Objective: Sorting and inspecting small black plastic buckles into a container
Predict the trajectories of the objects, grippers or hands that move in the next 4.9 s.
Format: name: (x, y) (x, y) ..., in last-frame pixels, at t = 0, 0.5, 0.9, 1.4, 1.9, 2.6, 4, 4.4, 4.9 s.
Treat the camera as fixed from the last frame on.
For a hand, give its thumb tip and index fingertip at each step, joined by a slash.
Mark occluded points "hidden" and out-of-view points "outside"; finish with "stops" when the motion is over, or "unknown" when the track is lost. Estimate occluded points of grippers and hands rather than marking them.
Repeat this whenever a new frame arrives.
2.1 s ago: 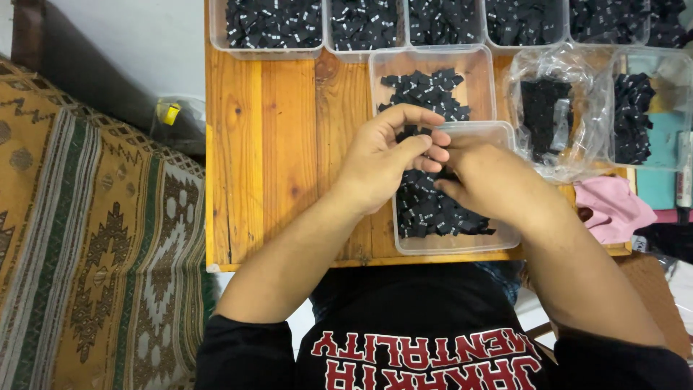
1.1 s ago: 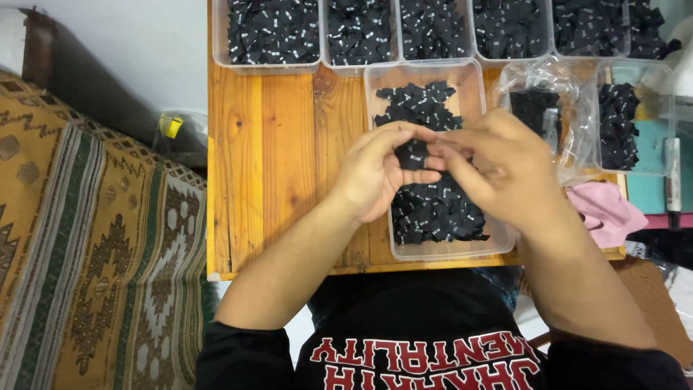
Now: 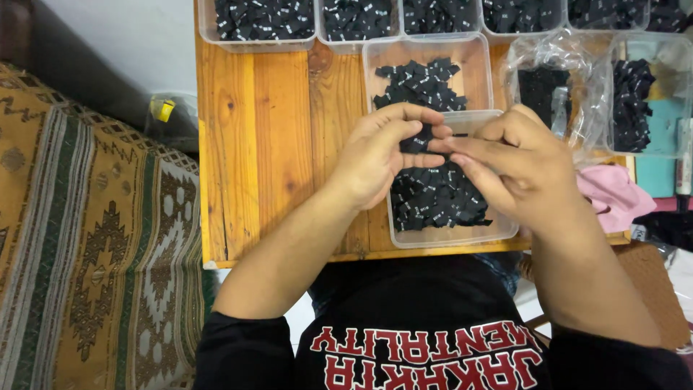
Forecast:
bunch of small black tags: (417, 139) (416, 147) (411, 141) (403, 135) (413, 148) (417, 153) (405, 137) (408, 137) (412, 132)
left hand: (418, 123)/(442, 121) (438, 140)/(451, 130) (413, 126)/(433, 124) (405, 115)/(423, 116) (422, 129)/(438, 132) (433, 131)/(445, 138) (410, 118)/(434, 111) (413, 119)/(435, 113) (431, 134)/(441, 120)
right hand: (457, 153)/(448, 141) (441, 153)/(441, 130) (472, 176)/(461, 168) (466, 220)/(483, 221) (470, 212)/(478, 209) (425, 165)/(457, 158) (423, 206)/(425, 203) (418, 188)/(413, 189) (460, 150)/(453, 156)

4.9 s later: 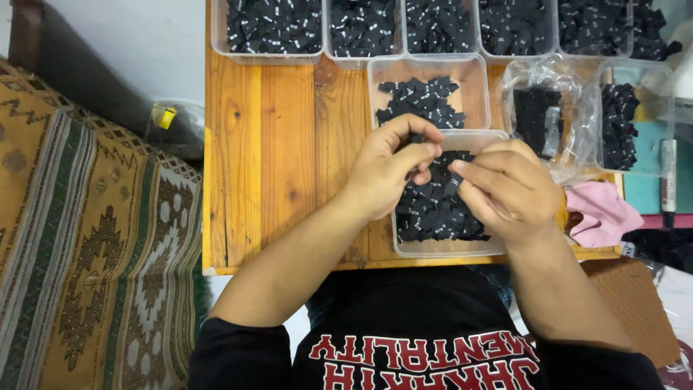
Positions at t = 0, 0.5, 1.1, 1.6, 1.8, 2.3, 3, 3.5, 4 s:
bunch of small black tags: (415, 146) (420, 163) (413, 169) (413, 157) (416, 160) (415, 161) (414, 162) (407, 156) (389, 121)
left hand: (433, 149)/(443, 136) (456, 179)/(457, 151) (424, 155)/(442, 146) (438, 162)/(447, 162) (453, 168)/(451, 166) (437, 153)/(433, 159) (460, 176)/(450, 173) (440, 148)/(445, 165) (382, 74)/(423, 112)
right hand: (461, 164)/(455, 170) (461, 160)/(456, 159) (464, 157)/(470, 150) (465, 160)/(472, 165) (459, 159)/(463, 165) (458, 148)/(457, 145) (467, 163)/(470, 152) (480, 163)/(480, 151) (470, 203)/(460, 192)

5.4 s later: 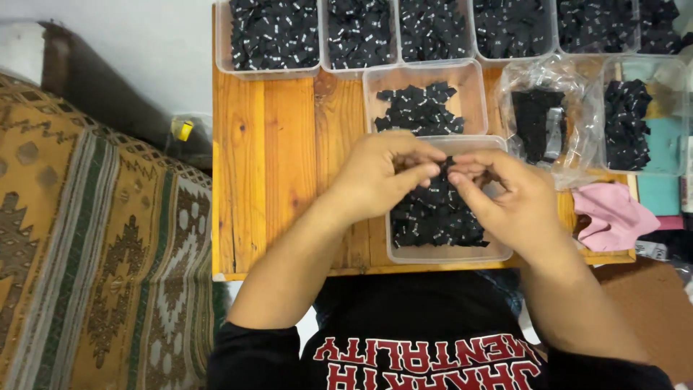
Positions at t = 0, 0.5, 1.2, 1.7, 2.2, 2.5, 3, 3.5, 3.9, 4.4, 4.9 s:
stack of small black tags: (445, 166) (419, 142) (413, 142) (422, 145) (429, 150) (433, 147) (425, 136) stops
left hand: (434, 169)/(442, 156) (418, 140)/(427, 133) (419, 140)/(437, 138) (417, 138)/(435, 117) (427, 160)/(438, 115) (426, 153)/(443, 120) (414, 141)/(433, 113) stops
right hand: (455, 174)/(456, 160) (412, 196)/(401, 188) (410, 191)/(408, 185) (432, 166)/(434, 164) (446, 148)/(447, 142) (444, 148)/(446, 143) (462, 140)/(462, 130) (442, 192)/(442, 193) (416, 214)/(412, 205) (412, 201)/(409, 197) (414, 240)/(411, 211)

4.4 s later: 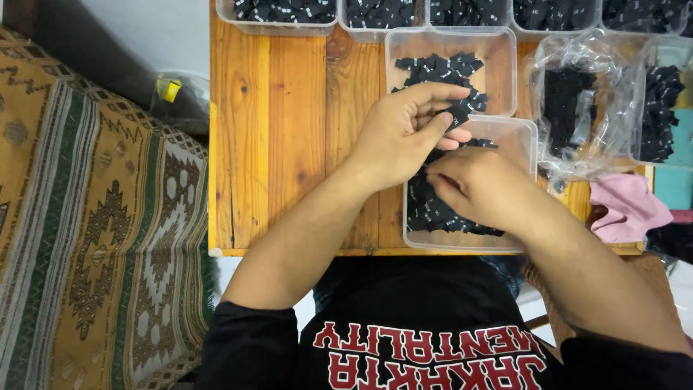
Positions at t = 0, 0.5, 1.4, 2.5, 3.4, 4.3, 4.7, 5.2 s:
stack of small black tags: (457, 115) (457, 116) (455, 114) (467, 128) (455, 122) (453, 117) (460, 130) (459, 131)
left hand: (446, 116)/(467, 88) (446, 116)/(468, 91) (449, 116)/(468, 92) (458, 133)/(482, 96) (448, 120)/(469, 89) (446, 116)/(467, 87) (450, 127)/(475, 95) (455, 127)/(481, 94)
right hand: (431, 182)/(428, 178) (429, 223)/(429, 193) (436, 211)/(421, 196) (471, 136)/(501, 105) (431, 185)/(435, 174) (424, 171)/(439, 176) (486, 129)/(486, 126) (468, 129)/(477, 129)

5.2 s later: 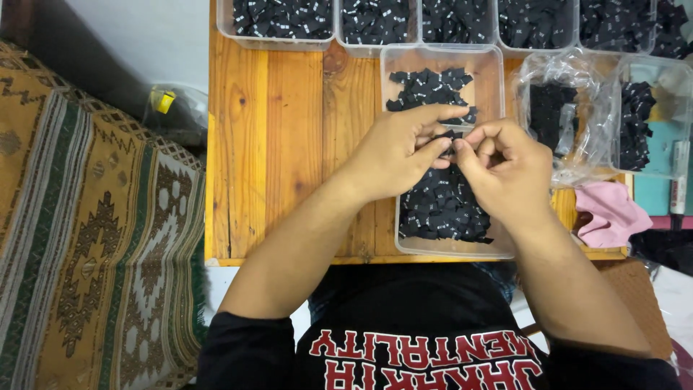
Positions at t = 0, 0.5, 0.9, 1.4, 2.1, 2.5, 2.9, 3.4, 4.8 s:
stack of small black tags: (452, 142) (450, 135) (447, 131) (446, 130) (446, 129) (447, 139) (444, 138) stops
left hand: (449, 138)/(472, 107) (440, 133)/(461, 104) (439, 129)/(455, 99) (439, 129)/(454, 98) (442, 132)/(458, 101) (445, 137)/(464, 102) (447, 144)/(461, 106) (437, 130)/(452, 106) (441, 135)/(456, 101)
right hand: (460, 140)/(468, 140) (475, 138)/(481, 141) (420, 184)/(429, 185) (414, 179)/(431, 186) (465, 149)/(464, 150) (451, 143)/(458, 118) (451, 141)/(471, 104) (456, 142)/(475, 126) (443, 205)/(452, 209)

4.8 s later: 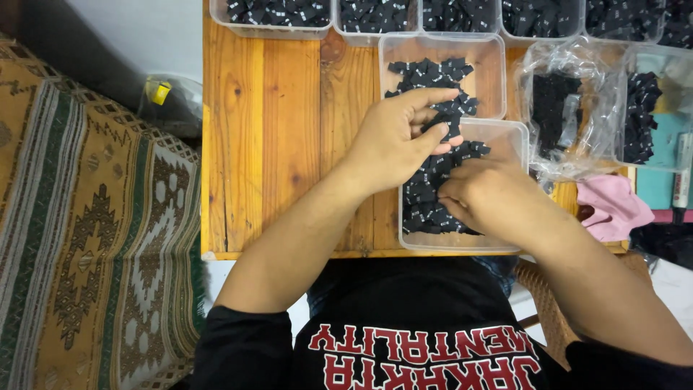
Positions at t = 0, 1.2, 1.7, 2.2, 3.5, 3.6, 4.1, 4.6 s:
left hand: (444, 127)/(460, 92) (449, 141)/(464, 94) (447, 131)/(464, 94) (442, 133)/(464, 96) (436, 139)/(461, 96) (441, 141)/(466, 93) (445, 124)/(464, 93) (443, 123)/(466, 89)
right hand: (445, 200)/(454, 203) (469, 130)/(470, 126) (480, 200)/(474, 182) (464, 198)/(458, 176) (458, 136)/(456, 129) (458, 133)/(456, 127) (463, 128)/(466, 115) (457, 184)/(457, 174)

